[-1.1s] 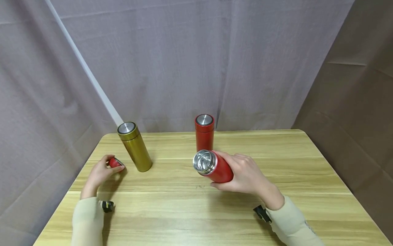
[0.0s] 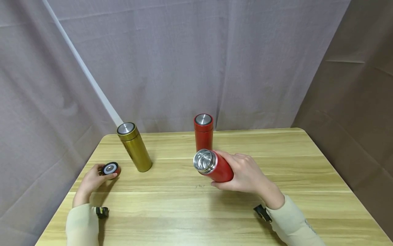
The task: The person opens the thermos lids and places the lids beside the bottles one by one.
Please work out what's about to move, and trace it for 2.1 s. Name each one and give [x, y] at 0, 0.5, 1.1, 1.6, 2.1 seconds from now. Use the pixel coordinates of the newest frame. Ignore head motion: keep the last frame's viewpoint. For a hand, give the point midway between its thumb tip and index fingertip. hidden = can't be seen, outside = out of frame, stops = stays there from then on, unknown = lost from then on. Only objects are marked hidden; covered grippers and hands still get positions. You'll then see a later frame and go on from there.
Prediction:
left hand: [119, 169] [119, 170] [113, 156] [109, 144] [123, 142]

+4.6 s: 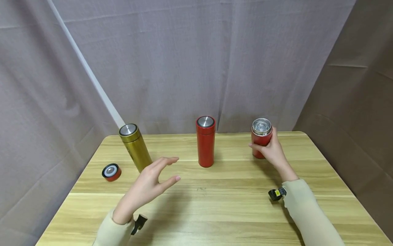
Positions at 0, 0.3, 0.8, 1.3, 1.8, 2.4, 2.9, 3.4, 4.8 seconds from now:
red thermos bottle: [261, 139] [263, 139] [267, 139] stops
right hand: [263, 135] [266, 134] [271, 133] [274, 131] [275, 130] [276, 129] [275, 130] [275, 129] [292, 124]

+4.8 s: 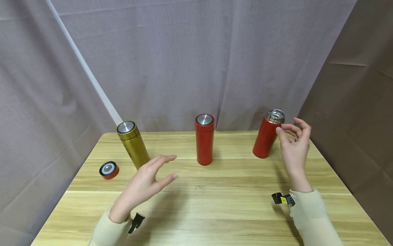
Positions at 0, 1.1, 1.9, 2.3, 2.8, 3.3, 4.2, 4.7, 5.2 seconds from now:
red thermos bottle: [204, 147] [204, 147] [204, 146] [205, 146] [207, 145] [215, 135] [217, 155] [220, 162] [216, 164]
red thermos lid: [204, 122] [204, 122] [204, 122] [205, 122] [208, 120] [219, 108] [214, 130] [211, 147] [204, 153]
left hand: [184, 166] [182, 162] [182, 162] [182, 162] [182, 162] [185, 162] [187, 161] [189, 160] [196, 163]
right hand: [291, 123] [230, 133] [210, 137] [207, 140] [211, 138] [219, 129] [218, 150] [221, 160] [218, 165]

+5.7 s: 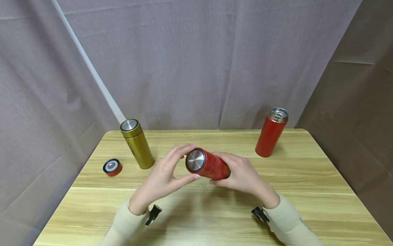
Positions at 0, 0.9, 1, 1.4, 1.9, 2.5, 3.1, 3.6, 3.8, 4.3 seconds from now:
red thermos bottle: [216, 168] [213, 173] [213, 173] [214, 172] [210, 167] [215, 169] [212, 177] stops
red thermos lid: [198, 161] [193, 170] [193, 170] [192, 170] [188, 160] [194, 160] [189, 169] stops
left hand: [204, 161] [204, 170] [204, 169] [203, 169] [199, 159] [199, 160] [198, 167] [198, 170] stops
right hand: [217, 169] [214, 173] [214, 173] [215, 172] [213, 166] [217, 169] [213, 178] stops

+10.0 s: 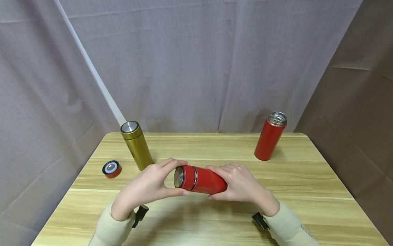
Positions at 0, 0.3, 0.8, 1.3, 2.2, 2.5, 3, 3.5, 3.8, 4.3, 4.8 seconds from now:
red thermos bottle: [209, 181] [208, 180] [208, 180] [208, 177] [208, 179] [209, 181] [209, 179] [210, 178] [211, 176] [210, 176] [217, 165]
red thermos lid: [184, 178] [182, 175] [182, 175] [184, 175] [181, 176] [182, 177] [182, 177] [182, 177] [184, 177] [185, 182] [172, 164]
left hand: [195, 178] [191, 178] [192, 173] [197, 174] [193, 179] [193, 181] [194, 181] [194, 178] [197, 178] [198, 180] [183, 162]
right hand: [213, 182] [213, 182] [213, 181] [213, 179] [213, 181] [213, 182] [214, 180] [216, 178] [218, 175] [218, 172] [229, 163]

